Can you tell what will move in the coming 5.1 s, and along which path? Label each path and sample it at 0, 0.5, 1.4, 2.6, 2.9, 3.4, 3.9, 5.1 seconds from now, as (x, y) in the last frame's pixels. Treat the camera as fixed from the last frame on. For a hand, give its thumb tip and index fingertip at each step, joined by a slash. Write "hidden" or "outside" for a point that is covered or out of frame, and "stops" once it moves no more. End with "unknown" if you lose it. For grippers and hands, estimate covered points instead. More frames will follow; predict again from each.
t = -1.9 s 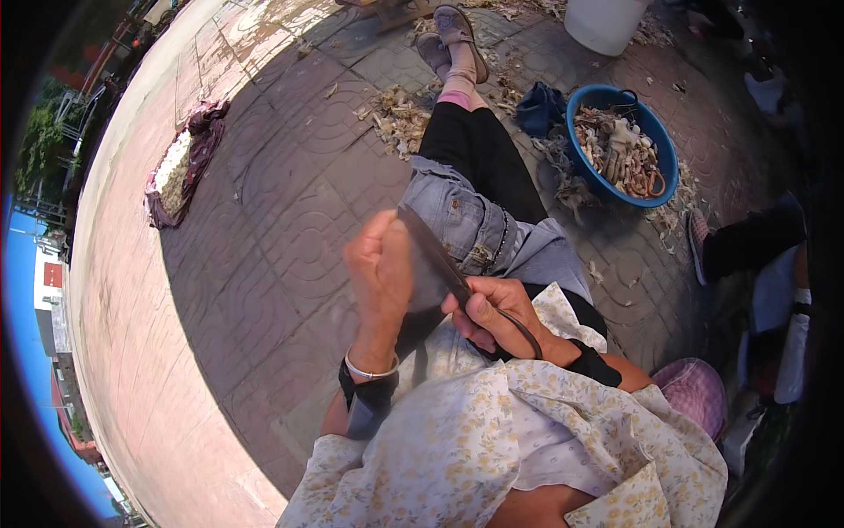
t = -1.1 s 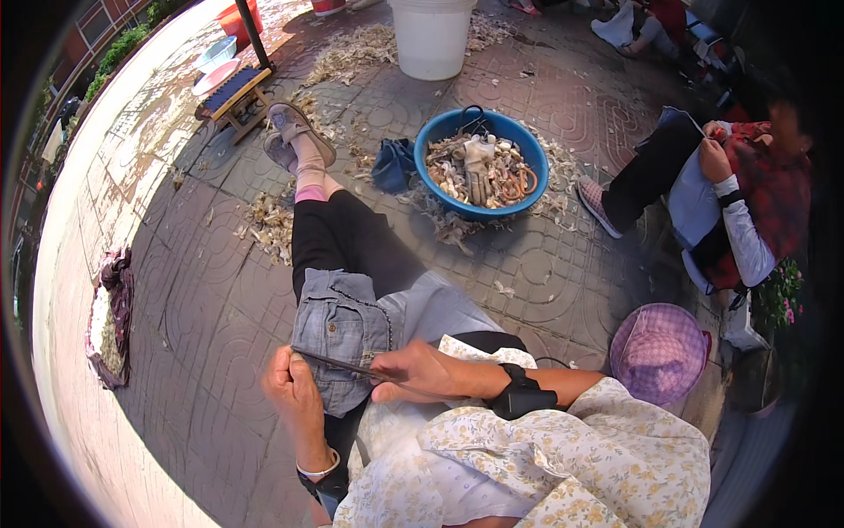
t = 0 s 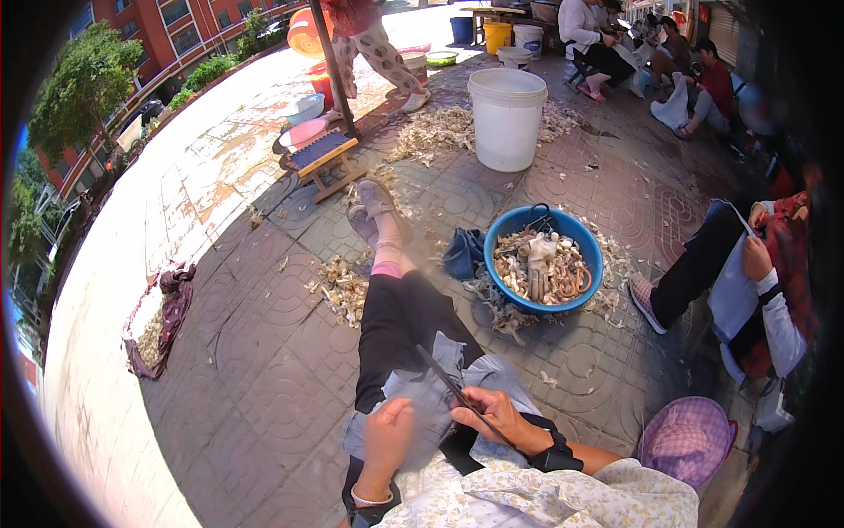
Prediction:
large dark metal scissors: (456, 391) (454, 409) (452, 433) (442, 446) (440, 443) (444, 444) stops
light blue denim garment: (429, 396) (420, 403) (403, 407) (412, 407) (409, 404) (409, 405) stops
left hand: (408, 410)/(410, 405) (395, 420)/(394, 415) (377, 418)/(378, 405) (379, 424)/(381, 414) (378, 421)/(379, 411) (377, 421)/(375, 410) (385, 421)/(384, 413) (386, 427)/(386, 417)
right hand: (452, 415)/(454, 411) (448, 433)/(451, 408) (471, 448)/(451, 447) (459, 456)/(450, 465) (458, 453)/(447, 461) (459, 450)/(449, 460) (452, 461)/(453, 459) (464, 460)/(461, 466)

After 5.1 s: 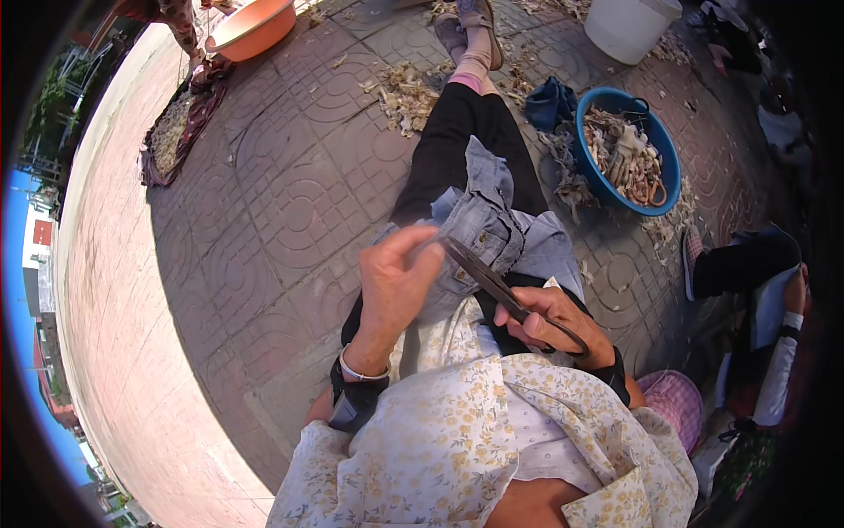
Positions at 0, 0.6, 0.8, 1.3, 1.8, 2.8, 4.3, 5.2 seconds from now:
left hand: (434, 247)/(437, 234) (438, 241)/(438, 231) (453, 253)/(456, 246) (429, 242)/(429, 229) (433, 246)/(431, 230) (436, 244)/(433, 231) (437, 251)/(433, 237) (444, 254)/(443, 240)
right hand: (532, 321)/(507, 327) (519, 314)/(505, 321) (507, 317)/(505, 317) (539, 310)/(509, 318) (532, 313)/(508, 325) (510, 318)/(509, 323) (528, 318)/(514, 331) (538, 312)/(511, 326)

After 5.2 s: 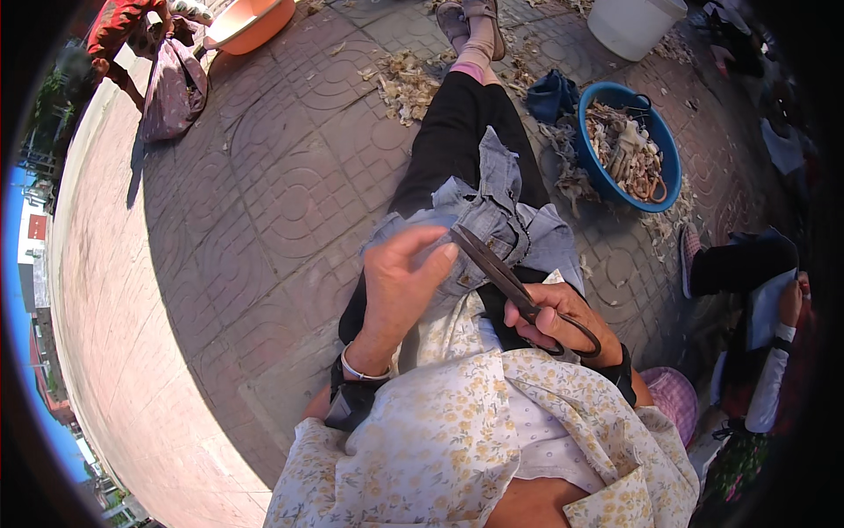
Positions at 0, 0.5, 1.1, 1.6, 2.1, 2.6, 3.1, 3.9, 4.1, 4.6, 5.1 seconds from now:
large dark metal scissors: (520, 296) (518, 301) (518, 300) (512, 295) (523, 273) (513, 297) (514, 298) (514, 300) (515, 299) (511, 297) (508, 295)
right hand: (547, 314)/(517, 326) (542, 317)/(521, 334) (536, 310)/(522, 336) (513, 322)/(521, 327) (537, 299)/(518, 309) (530, 321)/(513, 329) (529, 319)/(515, 332) (532, 317)/(516, 335) (535, 319)/(517, 334) (529, 317)/(514, 335) (514, 320)/(515, 330)

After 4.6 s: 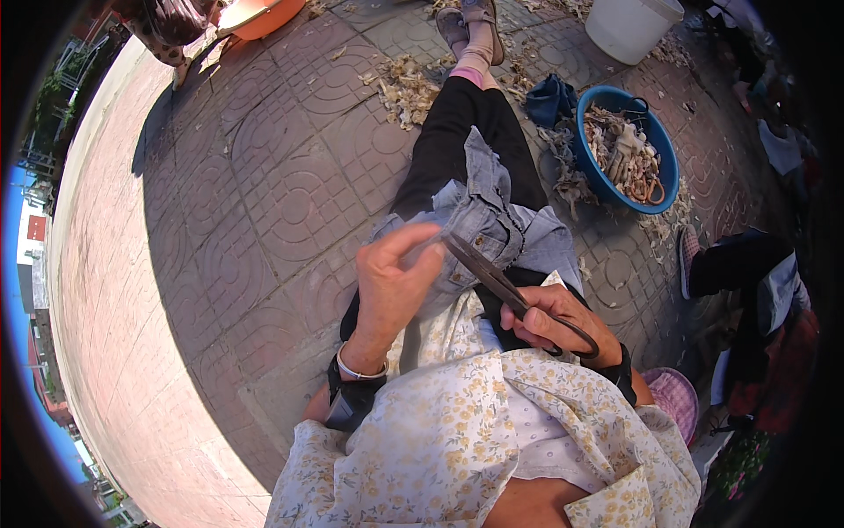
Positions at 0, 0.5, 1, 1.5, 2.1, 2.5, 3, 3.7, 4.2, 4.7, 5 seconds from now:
left hand: (437, 245)/(436, 233) (437, 245)/(436, 233) (455, 260)/(455, 252) (441, 252)/(442, 239) (439, 250)/(439, 235) (440, 247)/(440, 237) (443, 243)/(440, 232) (437, 244)/(438, 229) (437, 245)/(435, 229) (436, 240)/(430, 226) (439, 243)/(437, 232)
right hand: (530, 314)/(515, 334) (516, 317)/(516, 328) (497, 318)/(506, 315) (525, 307)/(508, 317) (523, 319)/(513, 331) (528, 314)/(514, 333) (528, 304)/(506, 323) (534, 311)/(513, 328) (536, 307)/(515, 329) (531, 304)/(515, 330) (515, 314)/(511, 326)

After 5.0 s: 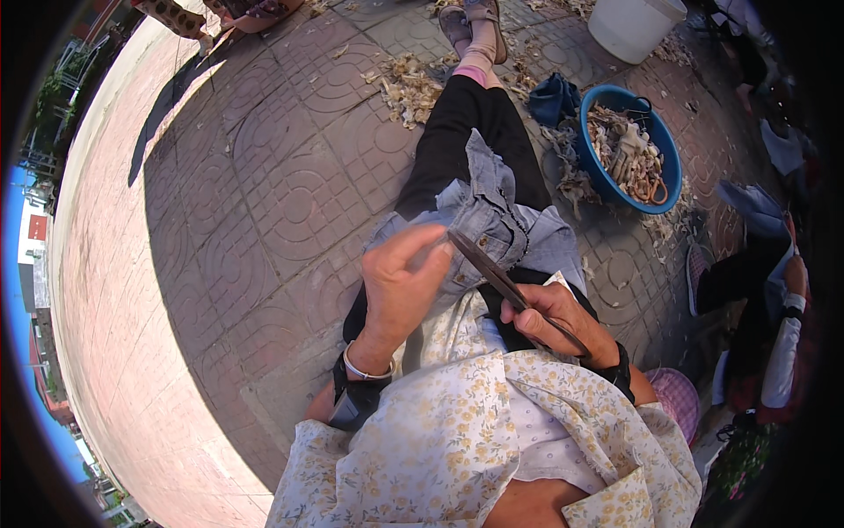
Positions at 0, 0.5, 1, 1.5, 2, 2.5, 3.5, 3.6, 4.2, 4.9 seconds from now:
large dark metal scissors: (512, 293) (506, 295) (520, 293) (516, 297) (510, 295) (512, 272) (512, 288) (512, 291) stops
left hand: (444, 244)/(441, 232) (443, 245)/(436, 233) (446, 249)/(444, 234) (445, 247)/(441, 234) (442, 246)/(439, 233) (457, 259)/(454, 251) (436, 258)/(436, 247) (436, 257)/(437, 247) (433, 249)/(437, 241) (432, 248)/(433, 241)
right hand: (520, 316)/(516, 327) (507, 323)/(516, 325) (542, 320)/(519, 326) (534, 323)/(518, 331) (514, 320)/(521, 326) (519, 300)/(513, 307) (525, 317)/(513, 323) (526, 319)/(513, 325) (538, 321)/(515, 332) (536, 316)/(515, 333)

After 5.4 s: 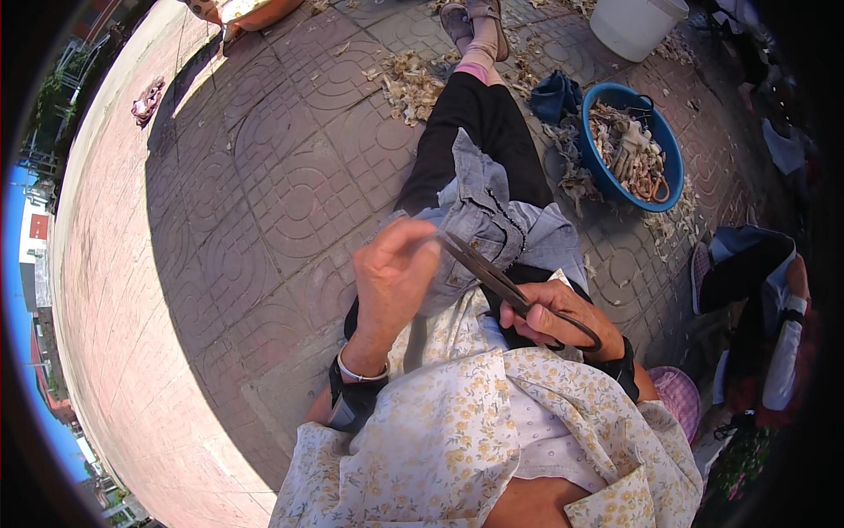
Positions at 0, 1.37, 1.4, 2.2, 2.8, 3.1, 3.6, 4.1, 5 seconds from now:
large dark metal scissors: (512, 294) (514, 288) (514, 287) (502, 293) (509, 285) (514, 294) (515, 297) (515, 297) (525, 273)
light blue denim garment: (480, 222) (461, 240) (461, 237) (468, 229) (480, 223) (478, 223) (479, 223) (478, 223) (473, 227)
left hand: (432, 246)/(434, 239) (423, 248)/(425, 235) (420, 246)/(422, 234) (427, 242)/(428, 232) (453, 258)/(454, 248) (444, 251)/(444, 235) (438, 246)/(437, 237) (436, 245)/(435, 236) (442, 250)/(443, 236)
right hand: (536, 312)/(516, 331) (540, 315)/(513, 319) (534, 318)/(511, 320) (524, 320)/(511, 324) (532, 309)/(509, 323) (542, 316)/(517, 332) (539, 316)/(518, 335) (535, 314)/(517, 335) (542, 297)/(521, 313)

